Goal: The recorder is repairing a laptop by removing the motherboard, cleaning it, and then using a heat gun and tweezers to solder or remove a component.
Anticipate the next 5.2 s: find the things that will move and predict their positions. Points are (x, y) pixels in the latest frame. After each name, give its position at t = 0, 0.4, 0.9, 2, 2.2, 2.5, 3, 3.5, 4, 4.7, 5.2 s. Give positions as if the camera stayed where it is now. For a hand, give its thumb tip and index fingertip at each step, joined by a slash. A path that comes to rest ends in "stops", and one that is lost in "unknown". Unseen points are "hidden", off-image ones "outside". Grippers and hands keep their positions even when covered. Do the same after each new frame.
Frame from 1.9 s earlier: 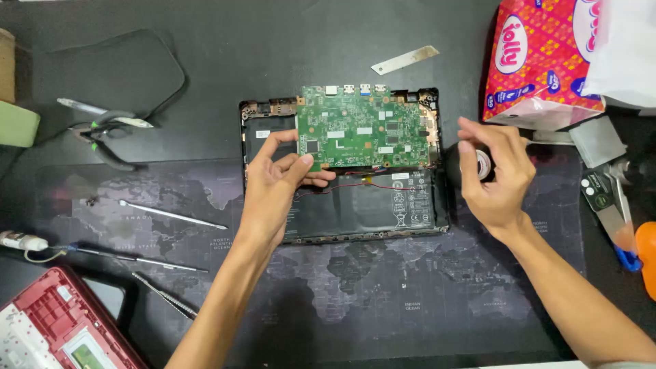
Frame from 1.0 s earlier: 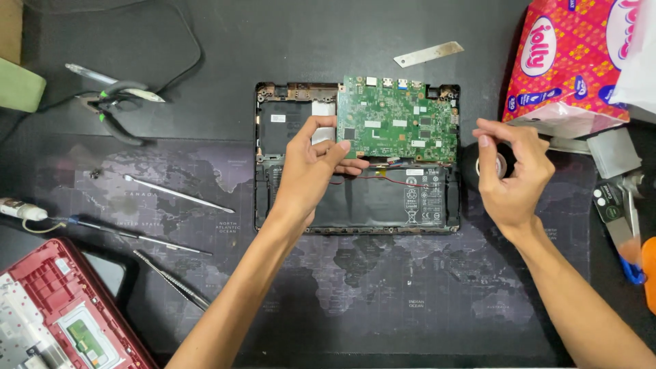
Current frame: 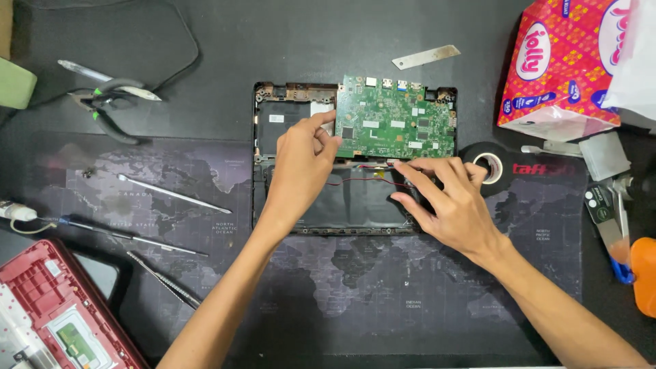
green motherboard: (396, 119) (395, 121) (396, 127) (190, 252) (190, 252) hidden hidden hidden hidden hidden hidden
red laptop palmrest with keyboard plate: (46, 316) (46, 316) (46, 316) (46, 316) (46, 316) (46, 316) (103, 313) stops
screwdriver with black and blue handle: (118, 235) (118, 235) (118, 235) (118, 235) (118, 235) (103, 215) outside outside outside outside outside
left hand: (337, 139)/(333, 112) (338, 142)/(333, 102) (338, 150)/(332, 109) (221, 272)/(197, 249) outside outside outside outside outside outside outside
right hand: (395, 201)/(398, 165) (396, 201)/(398, 171) (398, 201)/(397, 179) (358, 186)/(351, 181) (195, 227)/(170, 215) (119, 226)/(95, 210) (11, 289)/outside outside outside outside outside

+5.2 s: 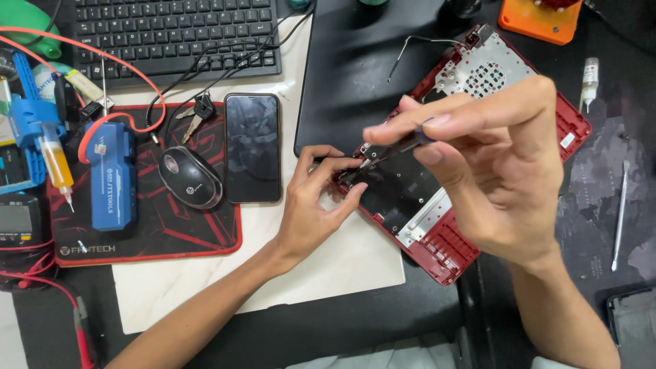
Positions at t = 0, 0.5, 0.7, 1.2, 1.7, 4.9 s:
red laptop palmrest with keyboard plate: (459, 154) (460, 154) (462, 154) (461, 156) (457, 153) (440, 171)
screwdriver with black and blue handle: (395, 150) (396, 163) (397, 159) (405, 155) (389, 172) hidden
left hand: (363, 189)/(358, 163) (362, 188)/(360, 163) (362, 187)/(360, 163) (362, 186)/(360, 163) (354, 181)/(357, 163) (585, 173)/(604, 148)
right hand: (406, 163)/(457, 126) (401, 178)/(448, 141) (399, 181)/(449, 140) (410, 166)/(460, 129) (403, 186)/(452, 156) unknown

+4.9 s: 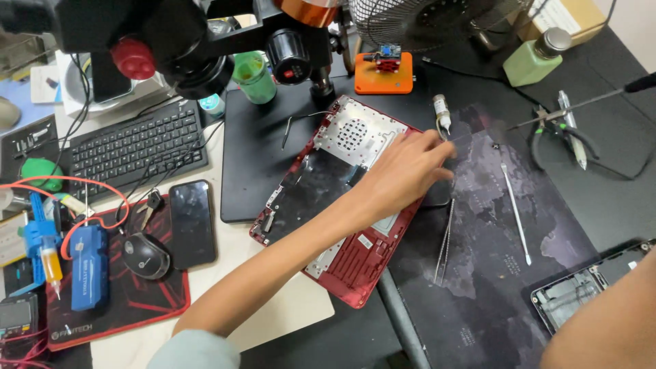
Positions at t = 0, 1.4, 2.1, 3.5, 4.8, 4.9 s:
red laptop palmrest with keyboard plate: (343, 200) (353, 187) (355, 188) (352, 192) stops
screwdriver with black and blue handle: hidden (245, 209) (233, 209) (201, 214) (208, 216) (208, 213)
left hand: (447, 176)/(447, 155) (253, 221)/(257, 210) (263, 231)/(265, 223) (265, 232)/(262, 218) (266, 235)/(264, 226) (265, 235)/(262, 226)

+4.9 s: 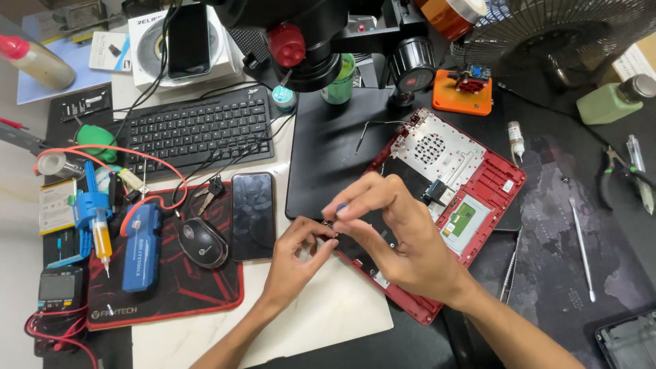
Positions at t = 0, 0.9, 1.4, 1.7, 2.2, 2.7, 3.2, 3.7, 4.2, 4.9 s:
red laptop palmrest with keyboard plate: (425, 213) (426, 212) (410, 208) (438, 199) (438, 199) (438, 199) (438, 199) (428, 216) (426, 214) (441, 206)
screwdriver with black and blue handle: (338, 213) (335, 218) (449, 190) outside outside outside (636, 202) (567, 198) (549, 234) (587, 297)
left hand: (335, 244)/(333, 235) (335, 241)/(331, 229) (333, 242)/(331, 234) (360, 228)/(360, 218) (563, 183)/(568, 176) (562, 175)/(568, 166) (553, 178)/(560, 157) (402, 331)/(387, 291) (381, 311)/(368, 267) (356, 257)/(352, 218)
right hand: (342, 231)/(348, 210) (340, 236)/(347, 209) (485, 186)/(523, 155) outside outside outside (640, 193)/outside (537, 188)/(547, 165) (517, 232)/(531, 208) (538, 284)/(552, 250)

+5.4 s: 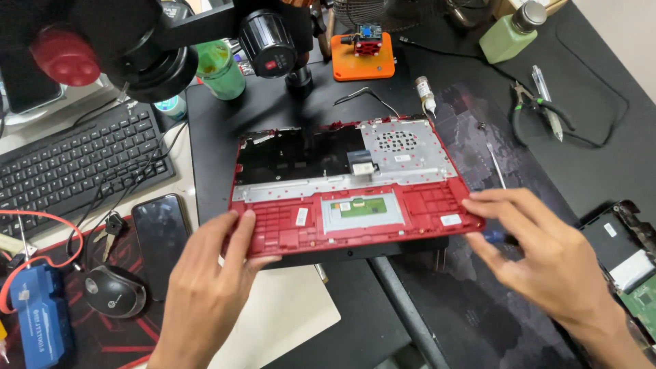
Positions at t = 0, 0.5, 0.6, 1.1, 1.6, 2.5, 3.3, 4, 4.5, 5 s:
red laptop palmrest with keyboard plate: (348, 187) (343, 191) (343, 191) (342, 181) (340, 183) (337, 187) (290, 193) (335, 160) (347, 171) (346, 218)
screwdriver with black and blue handle: (502, 239) (484, 204) (484, 164) (445, 110) (422, 98) (468, 208) (500, 234) (528, 223) (517, 210) (496, 279)
black laptop screen panel: (351, 249) hidden hidden hidden hidden hidden hidden (347, 221) stops
left hand: (269, 255)/(245, 214) (282, 268)/(262, 231) (272, 229)/(256, 202) (255, 128)/(248, 119) (241, 115)/(244, 115) (248, 217)/(239, 198) (171, 201)/(180, 187) (168, 153)/(179, 176) (182, 197)/(212, 204) (239, 252)/(247, 234)
right hand: (472, 232)/(472, 200) (449, 219)/(451, 192) (443, 181)/(446, 156) (418, 116)/(418, 102) (420, 102)/(419, 94) (442, 207)/(441, 182) (462, 207)/(448, 202) (510, 149)/(485, 181) (505, 141)/(484, 180) (465, 239)/(447, 248)

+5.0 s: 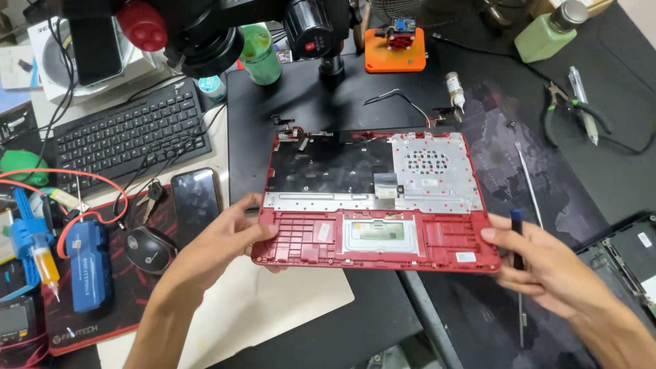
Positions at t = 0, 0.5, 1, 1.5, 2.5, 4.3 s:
red laptop palmrest with keyboard plate: (371, 199) (372, 205) (371, 209) (377, 207) (509, 250) outside
screwdriver with black and blue handle: (519, 269) (500, 270) (501, 273) (513, 267) outside hidden
left hand: (270, 221)/(277, 207) (300, 161)/(284, 144) (289, 145)/(282, 142) (274, 145)/(256, 134) (472, 163)/(479, 165) (654, 207)/outside
right hand: (489, 227)/(470, 236) (475, 247)/(470, 247) (472, 250)/(456, 246) (488, 248)/(470, 224) outside outside

